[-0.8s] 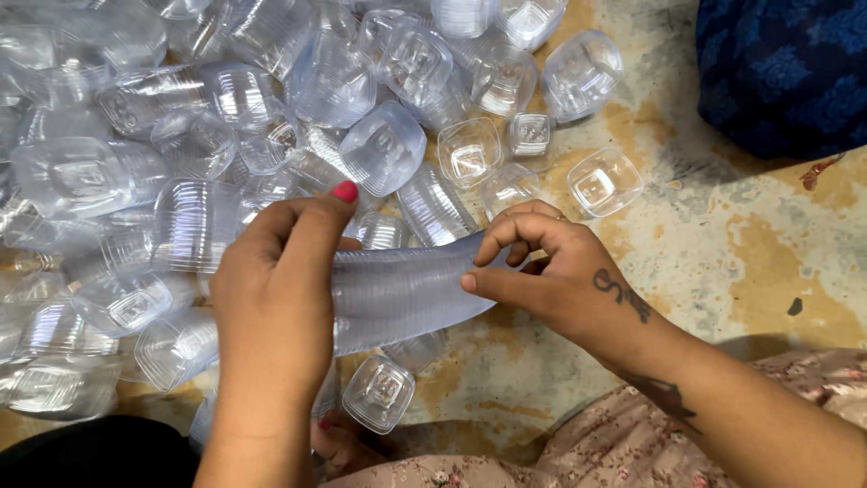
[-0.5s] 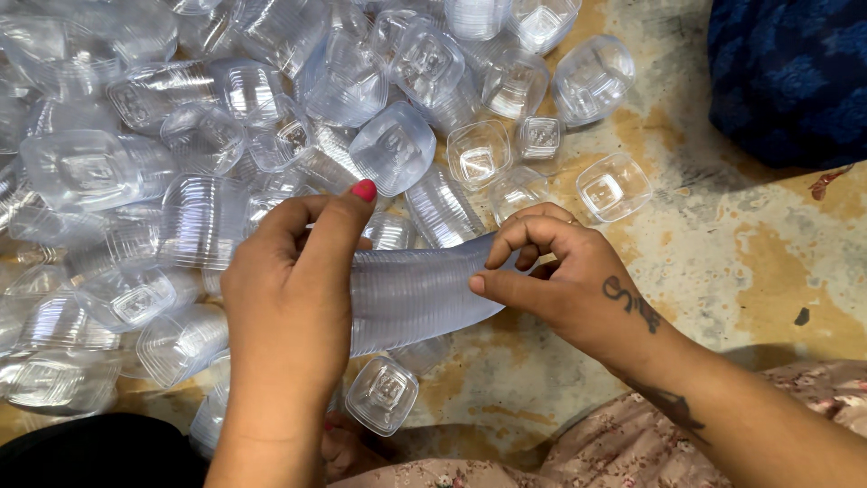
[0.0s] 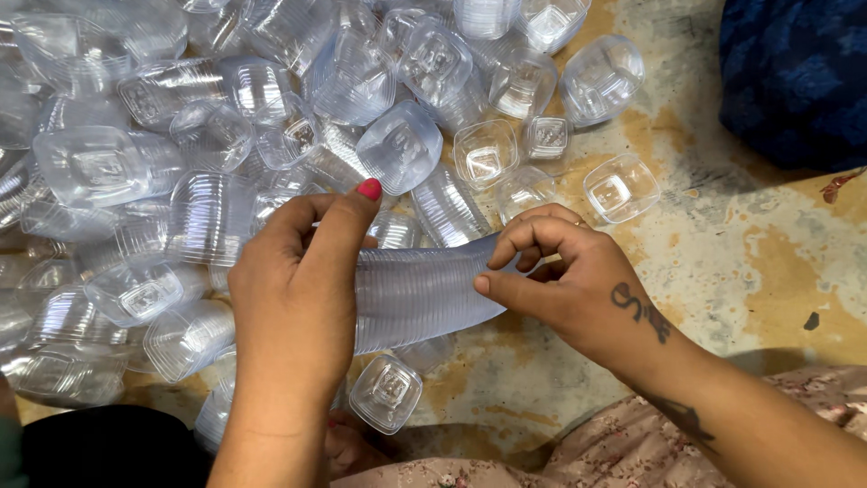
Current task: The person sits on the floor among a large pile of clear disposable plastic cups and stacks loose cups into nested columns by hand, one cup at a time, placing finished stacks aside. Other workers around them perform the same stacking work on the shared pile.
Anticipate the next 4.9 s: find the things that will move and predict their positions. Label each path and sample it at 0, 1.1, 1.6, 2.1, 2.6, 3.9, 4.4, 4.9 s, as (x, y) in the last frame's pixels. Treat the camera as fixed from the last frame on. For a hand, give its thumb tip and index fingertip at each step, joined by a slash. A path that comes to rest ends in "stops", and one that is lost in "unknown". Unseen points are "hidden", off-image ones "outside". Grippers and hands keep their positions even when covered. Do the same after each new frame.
long stack of clear plastic cups: (420, 294) (427, 292) (428, 293) (423, 298) (456, 328) outside outside outside
left hand: (360, 195)/(361, 221) (377, 203)/(373, 231) (380, 204)/(374, 238) (409, 228)/(383, 211) (462, 325)/(439, 239) unknown
right hand: (486, 287)/(496, 276) (494, 284)/(498, 265) (496, 281)/(497, 260) (492, 295)/(495, 253) (520, 344)/(501, 284) unknown

